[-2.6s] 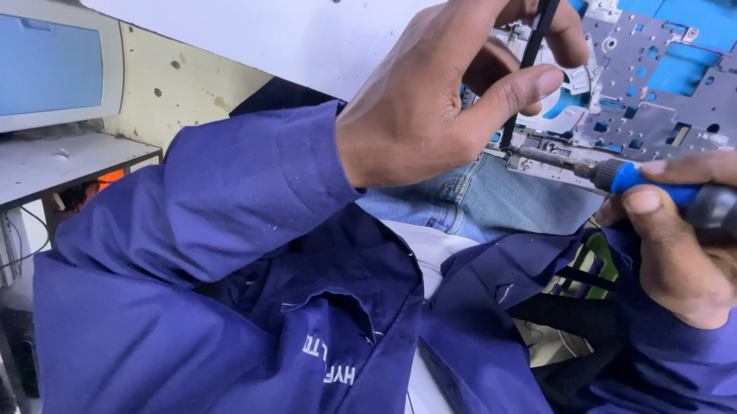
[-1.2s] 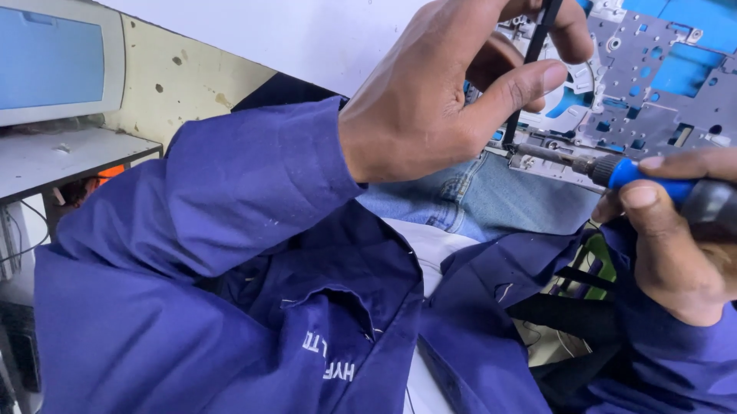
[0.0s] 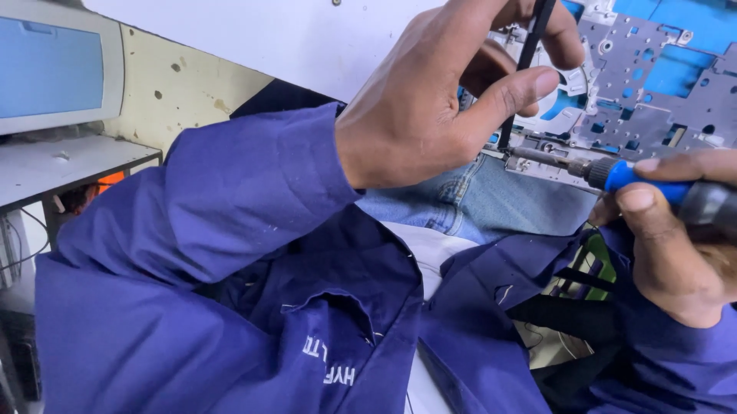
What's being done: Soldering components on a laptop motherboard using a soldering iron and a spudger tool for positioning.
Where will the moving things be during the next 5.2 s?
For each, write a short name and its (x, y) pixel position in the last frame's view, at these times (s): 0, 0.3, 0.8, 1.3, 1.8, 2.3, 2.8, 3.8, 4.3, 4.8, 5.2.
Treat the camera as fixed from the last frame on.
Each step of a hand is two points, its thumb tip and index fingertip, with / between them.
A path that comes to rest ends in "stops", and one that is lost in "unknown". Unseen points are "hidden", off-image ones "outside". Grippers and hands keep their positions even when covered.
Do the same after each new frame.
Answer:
blue and black soldering iron: (668, 194) (665, 198) (666, 191) (666, 190) (689, 184) (699, 179) (687, 177) (680, 159) (668, 125) (665, 137) (666, 133)
black L-shaped plastic piece: (539, 23) (538, 25) (536, 27) (522, 4) (536, 12) (555, 8) outside outside outside outside outside
left hand: (549, 72)/(572, 19) (554, 69)/(574, 27) (549, 71)/(567, 30) (537, 82)/outside (572, 98)/outside (579, 95)/outside (583, 83)/outside (536, 43)/outside (552, 46)/outside (560, 52)/outside (556, 54)/outside
right hand: (625, 185)/(649, 168) (626, 188)/(646, 170) (625, 181)/(645, 166) (614, 179)/(642, 167) (631, 189)/(650, 169) (647, 181)/(663, 156) (638, 178)/(654, 157) (662, 167)/(672, 128) (657, 129)/(642, 120) (652, 138)/(639, 132) (649, 135)/(641, 125)

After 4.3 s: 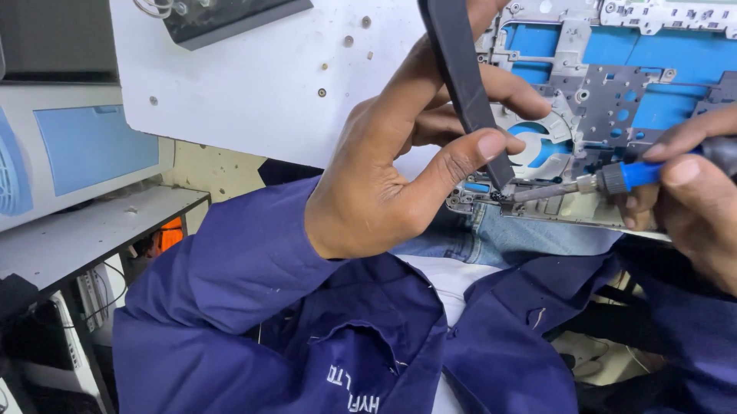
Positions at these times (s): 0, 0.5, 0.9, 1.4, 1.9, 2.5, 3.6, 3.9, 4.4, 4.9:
blue and black soldering iron: (685, 161) (685, 172) (684, 169) (687, 169) (691, 167) (689, 166) (691, 173) (690, 172) (693, 173) (690, 180)
black L-shaped plastic piece: (453, 40) (467, 49) (466, 52) (468, 55) (470, 57) (471, 61) (475, 68) (475, 70) stops
left hand: (500, 138)/(484, 13) (509, 143)/(502, 22) (507, 144)/(502, 28) (504, 147)/(498, 34) (502, 146)/(502, 39) (506, 150)/(526, 98) (509, 155)/(527, 108) (507, 155)/(527, 108) (506, 158)/(526, 102) (506, 159)/(518, 100)
right hand: (671, 169)/(657, 154) (667, 176)/(657, 164) (662, 174)/(656, 159) (663, 173)/(657, 158) (676, 169)/(665, 158) (670, 170)/(662, 157) (670, 177)/(661, 164) (677, 173)/(662, 166) (680, 170)/(666, 158) (656, 179)/(635, 212)

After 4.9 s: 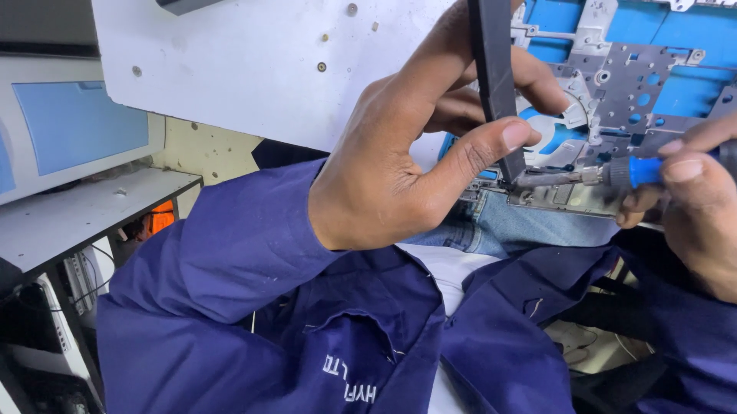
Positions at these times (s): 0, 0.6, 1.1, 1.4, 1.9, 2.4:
blue and black soldering iron: (698, 163) (706, 157) (707, 151) (705, 159) (708, 158) (735, 141)
black L-shaped plastic piece: (492, 32) (493, 38) (497, 38) (496, 40) (496, 45) (465, 41)
left hand: (525, 128)/(539, 62) (524, 126)/(525, 15) (522, 126)/(529, 26) (522, 126)/(531, 38) (520, 130)/(534, 55) (506, 112)/(509, 44)
right hand: (663, 162)/(639, 197) (692, 149)/(676, 144) (691, 147)/(681, 135) (684, 153)/(663, 150) (693, 153)/(676, 141) outside/(710, 122)

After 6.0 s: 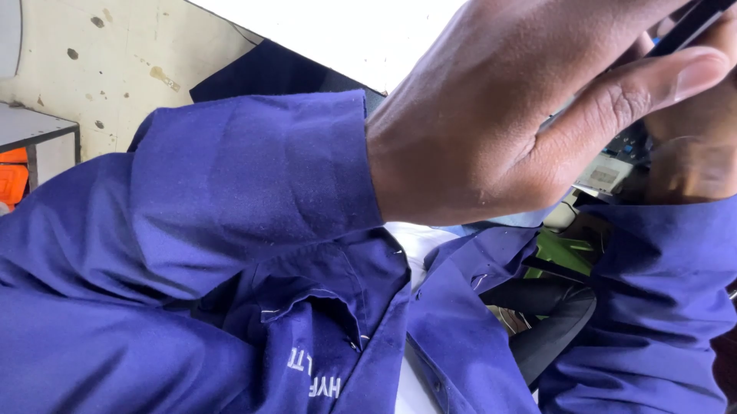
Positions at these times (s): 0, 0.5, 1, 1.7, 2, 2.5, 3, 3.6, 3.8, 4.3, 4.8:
black L-shaped plastic piece: hidden hidden (689, 31) (688, 24) (690, 22) (693, 18) (693, 24) (678, 21) (687, 18) (707, 8) (704, 8)
right hand: (692, 1)/(673, 6) outside (698, 8)/(679, 37) (711, 31)/(683, 82) (717, 34)/(685, 87) (692, 35)/(694, 78) (700, 25)/(682, 80) (711, 30)/(680, 88) (705, 31)/(675, 78) (725, 31)/(674, 36) (736, 34)/(675, 31)

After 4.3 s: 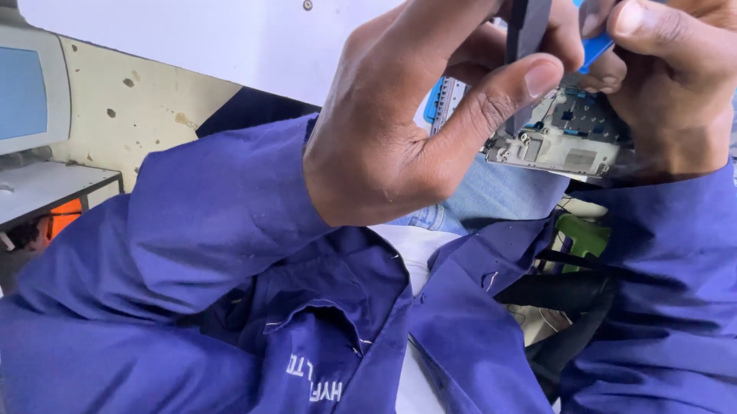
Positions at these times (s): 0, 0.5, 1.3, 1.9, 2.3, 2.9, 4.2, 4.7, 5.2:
blue and black soldering iron: (599, 43) (600, 37) (725, 82) (662, 108) (652, 114) (652, 125) (656, 123) (661, 123) (679, 123)
black L-shaped plastic piece: (529, 21) (533, 19) outside outside outside outside outside outside outside
left hand: (546, 79)/(556, 19) (538, 64)/outside (559, 2)/outside (553, 18)/outside (546, 26)/outside (565, 17)/outside (549, 8)/outside (544, 35)/outside (554, 35)/outside
right hand: (624, 18)/(588, 27) (625, 22)/(582, 24) (724, 83)/(712, 81) (620, 110)/(609, 103) (613, 119)/(600, 108) (613, 132)/(604, 118) (620, 131)/(603, 118) (623, 134)/(609, 121) (644, 131)/(626, 124)

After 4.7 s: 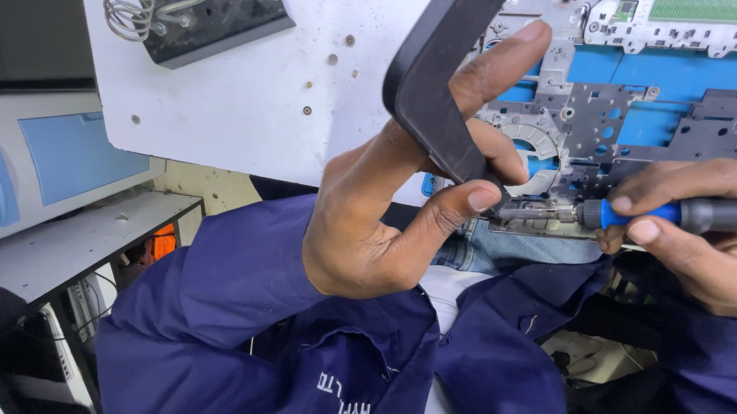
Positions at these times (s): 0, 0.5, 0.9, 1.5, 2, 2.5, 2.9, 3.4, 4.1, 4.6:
blue and black soldering iron: (677, 214) (703, 213) (715, 180) (667, 175) (686, 170) (676, 177) (667, 179) (682, 169) (687, 170) (699, 188)
black L-shaped plastic piece: (419, 90) (433, 91) (411, 82) (416, 94) (413, 93) (420, 97) (423, 99) (422, 98) (426, 102) (431, 102)
left hand: (487, 193)/(511, 151) (494, 197)/(519, 158) (481, 209)/(501, 167) (486, 200)/(503, 148) (485, 201)/(497, 137) (484, 204)/(487, 127) (482, 200)/(497, 149) (481, 202)/(493, 142) (481, 206)/(491, 152) (480, 213)/(490, 149)
right hand: (634, 223)/(622, 205) (661, 220)/(644, 206) (665, 192)/(655, 165) (618, 177)/(619, 160) (632, 176)/(631, 157) (626, 177)/(626, 161) (620, 183)/(620, 164) (631, 173)/(626, 157) (634, 171)/(626, 157) (643, 205)/(640, 177)

